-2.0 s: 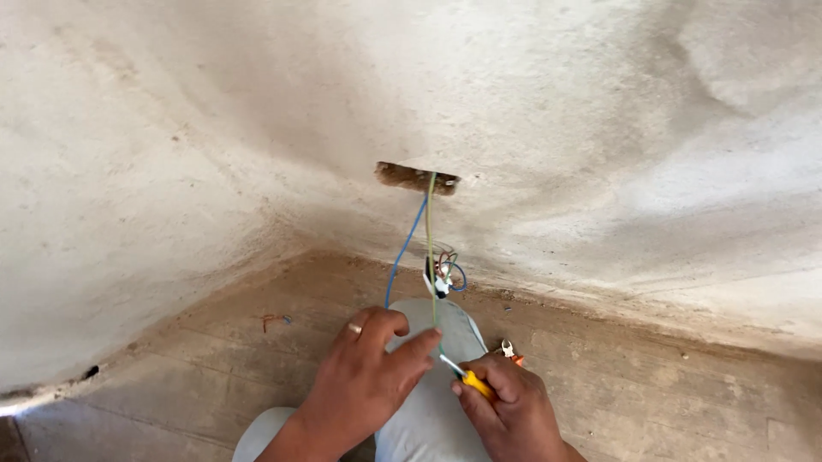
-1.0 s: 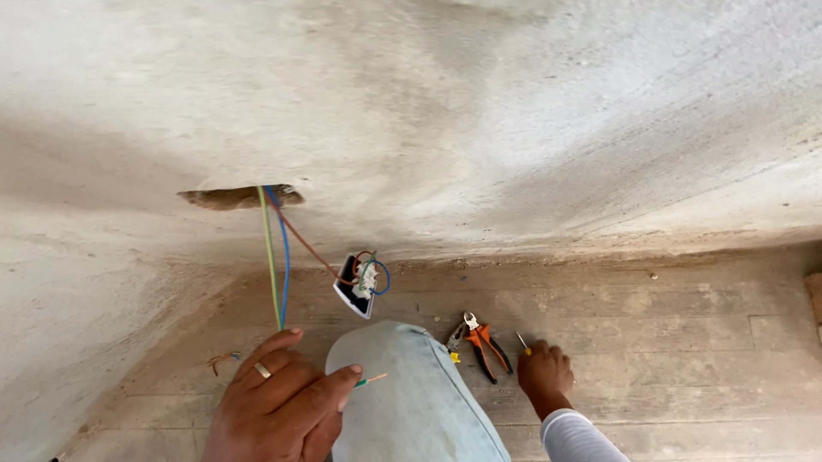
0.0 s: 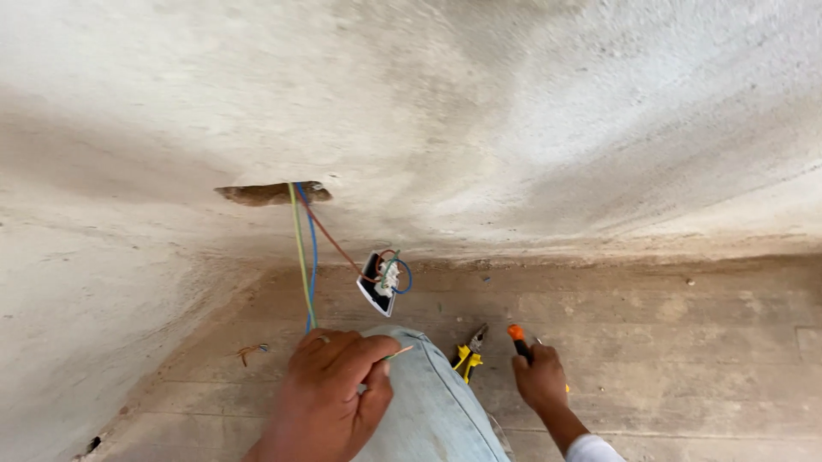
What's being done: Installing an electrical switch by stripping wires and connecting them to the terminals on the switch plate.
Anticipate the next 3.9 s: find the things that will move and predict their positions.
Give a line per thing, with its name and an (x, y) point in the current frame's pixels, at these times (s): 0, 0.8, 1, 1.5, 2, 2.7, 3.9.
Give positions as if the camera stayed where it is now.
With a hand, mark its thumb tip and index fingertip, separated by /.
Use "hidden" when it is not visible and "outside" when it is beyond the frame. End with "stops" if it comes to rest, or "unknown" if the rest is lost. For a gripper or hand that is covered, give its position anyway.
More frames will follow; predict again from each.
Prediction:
orange-handled wire cutters: (520, 343) (448, 379) (445, 380) (444, 380) (447, 379) (452, 376) hidden
green-yellow earth wire: (304, 276) (313, 282) stops
left hand: (385, 374)/(397, 351) (407, 367)/(406, 357) (405, 365)/(405, 354) (407, 362)/(404, 353) (403, 360)/(403, 353) (411, 366)/(411, 352) (402, 387)/(387, 362)
right hand: (521, 359)/(528, 368) (457, 413)/(475, 408) (459, 416)/(465, 407) (464, 415)/(465, 400) (468, 415)/(458, 383) (471, 409)/(455, 358) (503, 382)/(515, 375)

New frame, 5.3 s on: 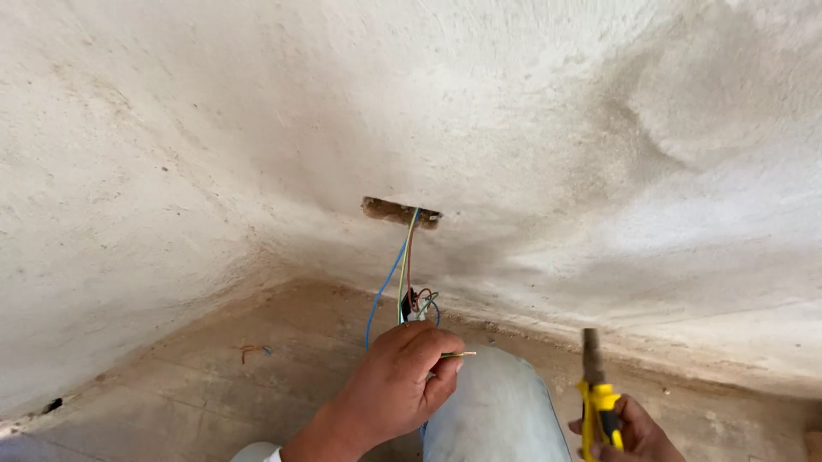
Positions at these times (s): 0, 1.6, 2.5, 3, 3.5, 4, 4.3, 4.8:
yellow and black combination pliers: (597, 395) outside outside outside outside outside outside outside
green-yellow earth wire: (401, 282) (400, 291) (405, 316) (491, 375) (457, 354) (434, 340) (405, 312) (405, 316)
left hand: (455, 365)/(456, 355) (460, 387)/(460, 382) (452, 396)/(453, 384) outside/(530, 448) outside/(603, 446) (472, 428)/(472, 410) (454, 395)/(454, 386) (470, 403)/(469, 401)
right hand: (596, 448)/(593, 401) outside/(549, 427) (579, 392)/(575, 365) outside outside outside (578, 417)/(572, 394) (575, 431)/(576, 413)

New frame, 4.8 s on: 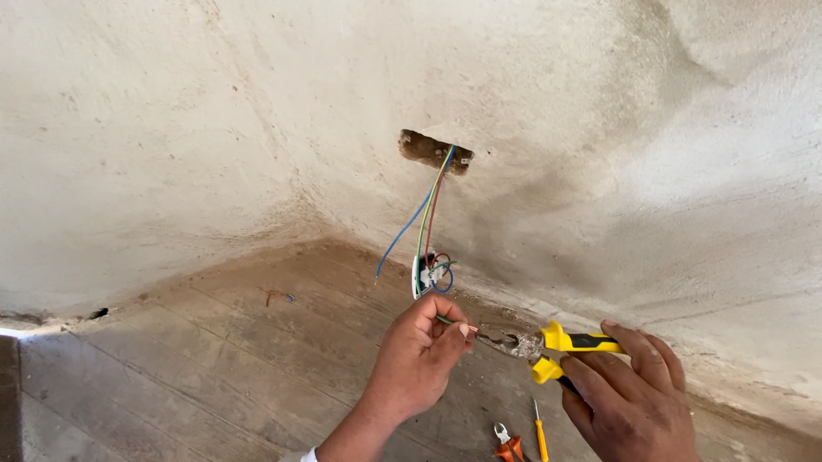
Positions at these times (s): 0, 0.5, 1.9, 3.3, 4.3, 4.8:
yellow and black combination pliers: (550, 353) (551, 358) (545, 419) (553, 392) (546, 434) (559, 401)
green-yellow earth wire: (420, 244) (427, 243) (448, 257) (434, 251) (438, 255) (430, 249)
left hand: (466, 333)/(465, 332) (467, 337)/(466, 336) (462, 340)/(450, 316) (466, 332)/(459, 345) (464, 331)/(473, 340) (471, 331)/(475, 337)
right hand: (564, 393)/(568, 371) (568, 394)/(567, 371) outside/(551, 423) (570, 441)/(573, 426) outside (565, 442)/(585, 433)

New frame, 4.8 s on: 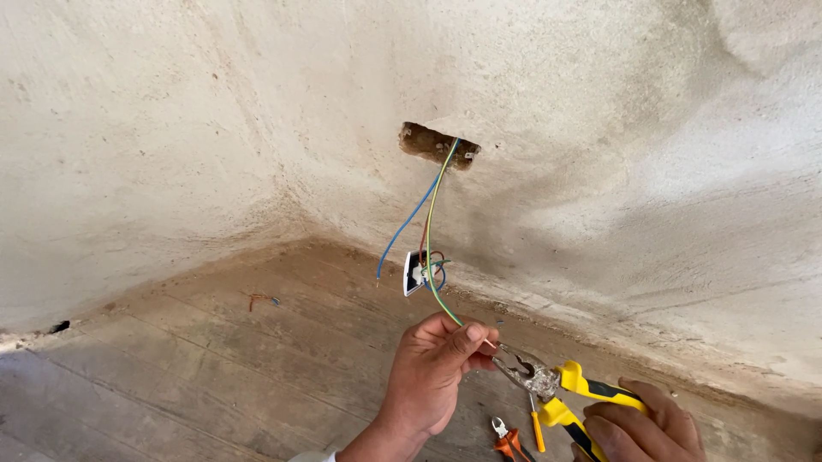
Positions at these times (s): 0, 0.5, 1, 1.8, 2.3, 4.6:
yellow and black combination pliers: (561, 394) (560, 399) (553, 434) (568, 396) (565, 400) hidden
left hand: (476, 334)/(480, 339) (480, 337)/(480, 347) (483, 345)/(490, 350) (482, 338)/(479, 348) (481, 339)/(477, 352) (458, 322)/(464, 329)
right hand: (570, 436)/(588, 426) (577, 445)/(590, 428) (587, 456)/(587, 455) (588, 436)/(598, 427) (599, 440)/(598, 426) unknown

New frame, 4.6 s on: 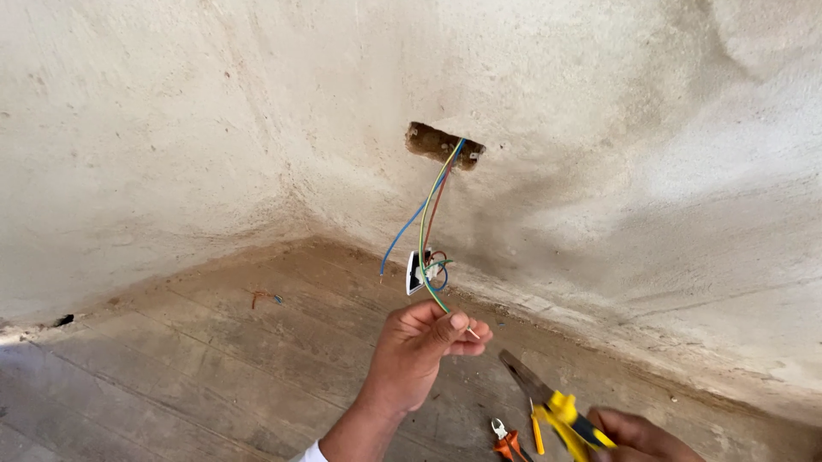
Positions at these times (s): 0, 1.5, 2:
green-yellow earth wire: (421, 244) (376, 233) (381, 223)
white switch plate: (421, 271) (413, 250) (414, 277)
left hand: (460, 323)/(467, 330) (395, 321)/(390, 305) (396, 308)/(395, 295)

